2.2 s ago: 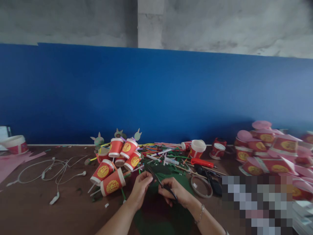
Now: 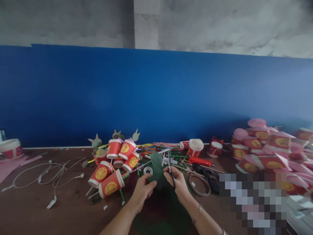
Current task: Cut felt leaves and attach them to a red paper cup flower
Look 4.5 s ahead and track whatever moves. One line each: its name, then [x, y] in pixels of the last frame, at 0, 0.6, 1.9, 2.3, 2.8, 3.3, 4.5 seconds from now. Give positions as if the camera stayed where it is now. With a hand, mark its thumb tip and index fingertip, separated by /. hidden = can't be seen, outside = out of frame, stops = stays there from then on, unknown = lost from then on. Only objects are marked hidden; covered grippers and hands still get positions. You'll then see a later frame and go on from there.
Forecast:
black-handled scissors: [171, 173] [166, 179] [160, 181] stops
dark green felt piece: [157, 170] [149, 168] [141, 172] stops
left hand: [158, 179]/[155, 179] [155, 177]/[153, 181] [152, 174]/[149, 186] [152, 174]/[148, 186] [151, 174]/[147, 186] [153, 175]/[149, 186] [154, 176]/[149, 189]
right hand: [163, 173]/[166, 173] [157, 181]/[159, 182] [155, 187]/[155, 188] [155, 187]/[156, 188] [154, 186]/[157, 188] stops

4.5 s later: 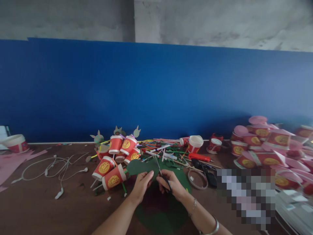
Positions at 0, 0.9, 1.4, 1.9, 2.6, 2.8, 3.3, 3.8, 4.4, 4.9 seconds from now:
dark green felt piece: [143, 167] [143, 166] [142, 165] [145, 163] [145, 154] [147, 152] [154, 157] stops
left hand: [154, 171]/[150, 182] [152, 171]/[146, 178] [151, 170]/[144, 176] [154, 170]/[152, 173] [147, 165]/[146, 165] [145, 164]/[146, 169] [149, 167]/[149, 171] [149, 167]/[150, 170] [149, 168]/[149, 171] [149, 168]/[148, 172]
right hand: [155, 179]/[158, 182] [155, 180]/[159, 182] [155, 179]/[159, 182] [155, 177]/[158, 180] [154, 182]/[157, 184] [154, 184]/[157, 185] stops

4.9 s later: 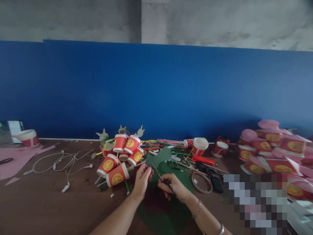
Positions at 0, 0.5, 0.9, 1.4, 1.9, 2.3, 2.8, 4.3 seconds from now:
dark green felt piece: [159, 158] [161, 160] [162, 161] [163, 163] [163, 167] [162, 169] [162, 169] [159, 175]
left hand: [152, 168]/[151, 172] [154, 169]/[152, 174] [155, 171]/[154, 174] [154, 171]/[152, 175] [153, 171]/[150, 176] [151, 172]/[147, 175] [151, 170]/[149, 175] [156, 174]/[149, 179]
right hand: [157, 186]/[160, 188] [156, 186]/[160, 187] [157, 186]/[159, 187] [157, 186]/[160, 188] [158, 186]/[160, 189] [158, 186]/[159, 190] [158, 185]/[160, 190] [165, 188]/[166, 192]

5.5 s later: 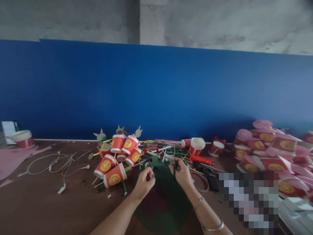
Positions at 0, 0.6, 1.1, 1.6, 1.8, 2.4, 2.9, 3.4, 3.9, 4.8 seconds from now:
black-handled scissors: [176, 166] [165, 169] [170, 170] [164, 176] [164, 178] [163, 179] [163, 179] [163, 179] [163, 179] [165, 172]
dark green felt piece: [157, 167] [157, 167] [156, 164] [148, 166] [151, 166] [150, 168] [154, 172] [154, 175] [155, 176] [151, 165]
left hand: [155, 179]/[150, 179] [150, 179]/[155, 172] [153, 171]/[154, 172] [145, 165]/[145, 164] [148, 165]/[148, 165] [145, 165]/[143, 170] [151, 169]/[148, 175] [153, 170]/[150, 177] [155, 172]/[151, 178] [149, 166]/[149, 166]
right hand: [170, 166]/[171, 161] [168, 175]/[165, 168] [164, 172]/[166, 167] [159, 181]/[159, 180] [159, 186]/[159, 185] [160, 187]/[159, 187] [158, 185]/[158, 187] [158, 186]/[159, 187] [157, 184]/[161, 186] [160, 177]/[160, 179]

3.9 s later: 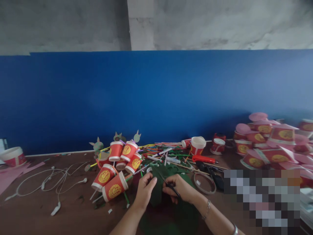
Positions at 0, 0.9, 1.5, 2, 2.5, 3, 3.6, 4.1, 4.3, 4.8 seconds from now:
black-handled scissors: [167, 184] [169, 177] [166, 183] [166, 183] [166, 183] [169, 177] [163, 185] [159, 179] stops
dark green felt piece: [157, 181] [153, 171] [154, 171] [154, 171] [156, 173] [158, 177] [153, 176] [149, 172] [149, 170] [148, 169]
left hand: [157, 177]/[154, 185] [150, 171]/[150, 172] [151, 171]/[151, 169] [150, 172]/[150, 170] [153, 174]/[153, 173] [160, 178]/[160, 179] [153, 172]/[153, 177] [151, 170]/[151, 173] [151, 170]/[149, 175] [149, 168]/[147, 174]
right hand: [161, 191]/[165, 193] [163, 183]/[163, 184] [162, 190]/[162, 191] [162, 190]/[164, 193] [162, 189]/[165, 193] [162, 181]/[166, 183] [157, 190]/[158, 193] [153, 183]/[152, 187] stops

